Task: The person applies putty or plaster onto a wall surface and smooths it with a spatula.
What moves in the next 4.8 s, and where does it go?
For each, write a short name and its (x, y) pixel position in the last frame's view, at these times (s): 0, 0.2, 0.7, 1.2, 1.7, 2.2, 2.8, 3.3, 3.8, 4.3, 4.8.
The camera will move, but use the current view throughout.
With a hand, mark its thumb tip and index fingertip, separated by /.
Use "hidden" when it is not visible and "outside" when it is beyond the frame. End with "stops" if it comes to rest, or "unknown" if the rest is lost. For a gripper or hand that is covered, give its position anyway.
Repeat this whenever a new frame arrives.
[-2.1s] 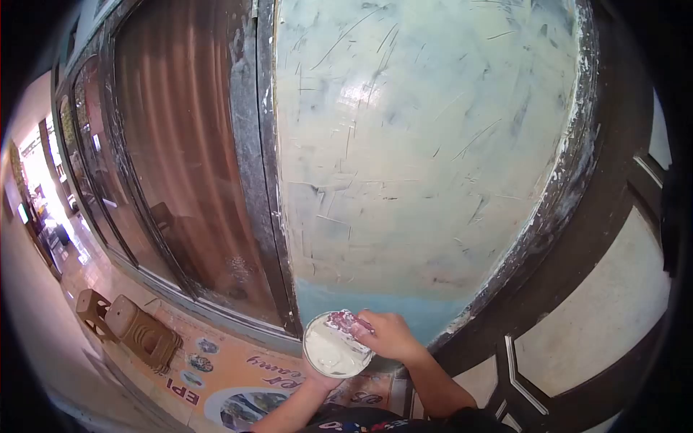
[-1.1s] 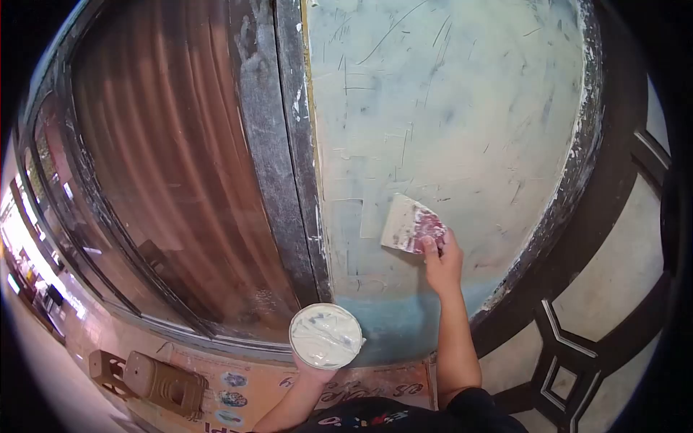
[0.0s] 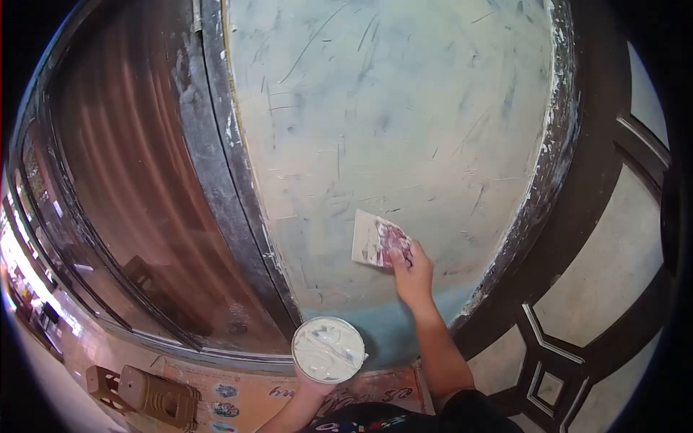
round tub of white putty: (328, 351) (334, 352) (354, 351) (386, 347) (394, 343) (369, 338) (370, 339) (391, 333) (392, 326) (377, 339) (363, 330)
wide red putty spatula: (380, 242) (431, 236) (452, 219) (468, 199) (438, 287) (436, 297) (439, 297) (457, 303) (462, 303) (459, 271) (480, 162)
left hand: (299, 340)/(328, 325) (303, 341)/(334, 326) (323, 341)/(353, 325) (358, 338)/(384, 323) (366, 333)/(391, 317) (337, 330)/(367, 311) (341, 330)/(370, 310) (363, 330)/(387, 307) (359, 329)/(383, 303) (346, 336)/(371, 313) (331, 323)/(359, 303)
right hand: (393, 252)/(398, 251) (445, 241)/(443, 243) (462, 222)/(464, 222) (479, 210)/(478, 209) (459, 283)/(458, 282) (451, 295)/(454, 290) (457, 302)/(455, 292) (475, 304)/(469, 295) (477, 300)/(474, 291) (475, 270)/(475, 275) (496, 156)/(502, 153)

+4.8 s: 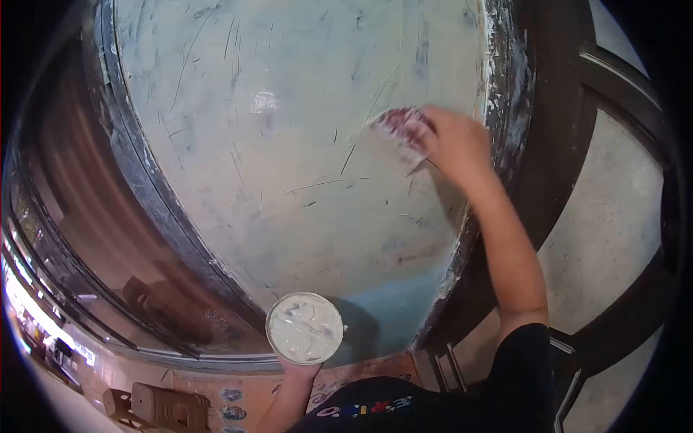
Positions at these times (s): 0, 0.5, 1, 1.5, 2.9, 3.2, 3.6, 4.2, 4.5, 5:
round tub of white putty: (304, 328) (309, 329) (313, 331) (324, 338) (349, 351) (348, 348) (355, 348) stops
wide red putty spatula: (398, 135) (407, 116) (400, 166) (426, 165) (427, 214) (466, 118) (445, 136) (469, 110) (444, 155) (423, 195)
right hand: (414, 124)/(428, 119) (425, 107)/(442, 106) (415, 155)/(423, 145) (439, 162)/(444, 153) (444, 214)/(444, 203) (485, 118)/(493, 108) (457, 133)/(463, 123) (484, 108)/(495, 100) (464, 153)/(471, 146) (433, 209)/(429, 203)

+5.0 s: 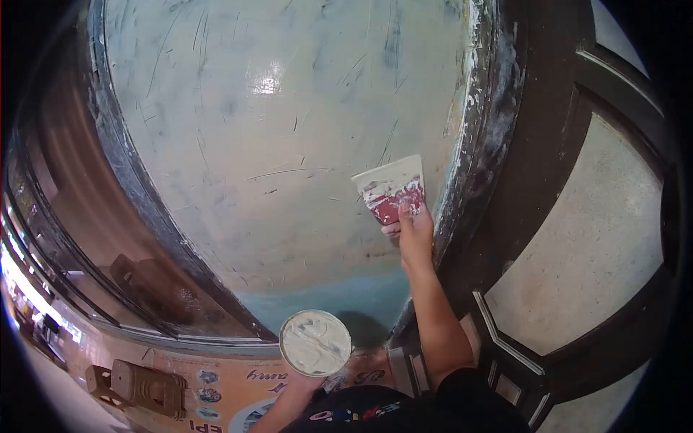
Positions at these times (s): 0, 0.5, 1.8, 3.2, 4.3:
round tub of white putty: (315, 343) (305, 333) (300, 340) (307, 342) (306, 339)
wide red putty spatula: (392, 191) (384, 225) (380, 289) (393, 196) (405, 195)
left hand: (287, 338)/(311, 322) (274, 325)/(300, 312) (271, 331)/(297, 318) (279, 335)/(306, 320) (278, 334)/(303, 320)
right hand: (401, 206)/(399, 199) (391, 238)/(387, 235) (393, 297)/(388, 297) (410, 207)/(405, 210) (421, 208)/(411, 209)

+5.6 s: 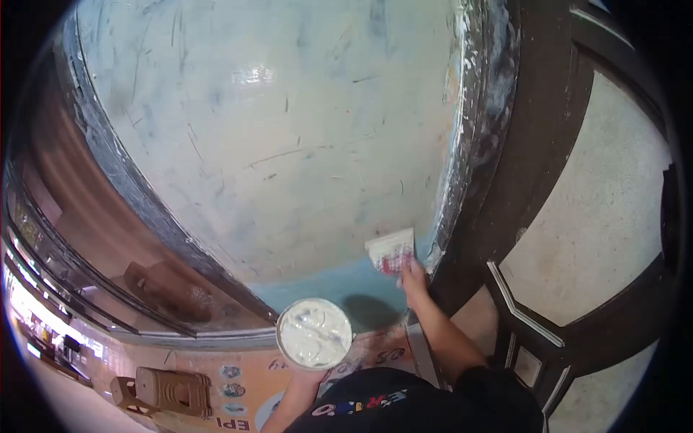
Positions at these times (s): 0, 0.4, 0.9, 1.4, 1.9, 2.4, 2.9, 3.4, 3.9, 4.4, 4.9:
round tub of white putty: hidden (289, 331) (264, 332) (251, 335) (243, 333) (245, 332) (244, 333) (242, 336) (239, 340) (231, 343) (234, 344)
wide red putty spatula: (392, 251) (351, 223) (322, 244) (301, 242) (291, 254) (289, 257) (298, 273) (308, 285) (306, 298) (293, 284) (262, 262)
right hand: (402, 258)/(397, 259) (367, 229)/(360, 232) (336, 254)/(331, 258) (315, 252)/(311, 257) (304, 262)/(303, 272) (303, 265)/(301, 271) (311, 280)/(308, 288) (320, 291)/(318, 297) (316, 298)/(315, 305) (300, 293)/(301, 293) (268, 269)/(271, 266)

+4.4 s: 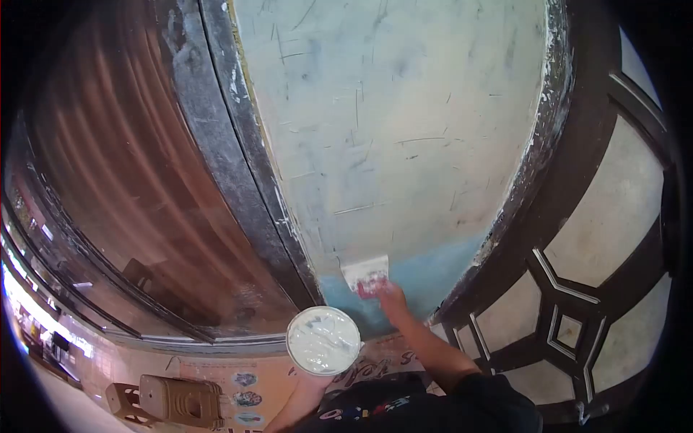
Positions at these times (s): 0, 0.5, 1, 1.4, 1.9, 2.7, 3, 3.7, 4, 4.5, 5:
round tub of white putty: (323, 341) (321, 343) (315, 345) (320, 347) (320, 345) (319, 344) (329, 340) (347, 331) (343, 342) (391, 318) (431, 302)
wide red putty spatula: (367, 276) (345, 251) (358, 220) (370, 260) (361, 246) (419, 222) (343, 246) (419, 209) (495, 222) (495, 223) (487, 253)
left hand: (295, 334)/(321, 317) (294, 336)/(321, 320) (289, 337)/(314, 321) (292, 340)/(318, 325) (293, 337)/(319, 322) (293, 341)/(318, 321) (301, 332)/(328, 316) (323, 325)/(351, 310) (315, 332)/(341, 315) (361, 313)/(385, 295) (406, 296)/(427, 280)
right hand: (377, 284)/(374, 285) (356, 258)/(354, 256) (372, 231)/(365, 233) (388, 265)/(382, 266) (377, 245)/(384, 252) (423, 221)/(429, 224) (359, 241)/(366, 238) (429, 203)/(435, 203) (509, 220)/(509, 224) (507, 221)/(509, 228) (504, 256)/(499, 247)

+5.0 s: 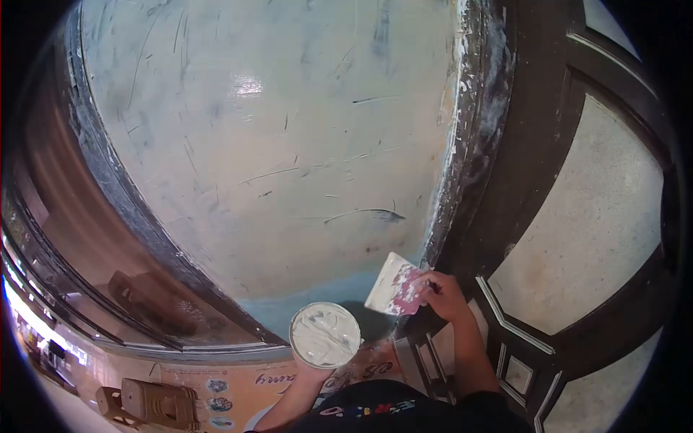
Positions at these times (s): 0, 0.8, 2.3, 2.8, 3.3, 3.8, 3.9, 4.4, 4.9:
round tub of white putty: (325, 336) (315, 349) (315, 333) (318, 306) (312, 304) (294, 312) (291, 312) (282, 317) (300, 317)
wide red putty spatula: (397, 287) (377, 275) (400, 270) (392, 268) (331, 287) (304, 285) (304, 283) (310, 309) (352, 270)
left hand: (297, 327)/(322, 313) (286, 348)/(309, 329) (286, 325)/(311, 312) (287, 304)/(309, 283) (279, 306)/(302, 280) (265, 307)/(283, 287) (262, 308)/(280, 287) (260, 309)/(281, 290) (273, 306)/(299, 289)
right hand: (420, 291)/(414, 280) (396, 263)/(387, 265) (403, 281)/(400, 294) (408, 270)/(409, 263) (349, 278)/(345, 271) (329, 289)/(335, 279) (327, 293)/(330, 287) (334, 308)/(325, 298) (366, 283)/(369, 265)

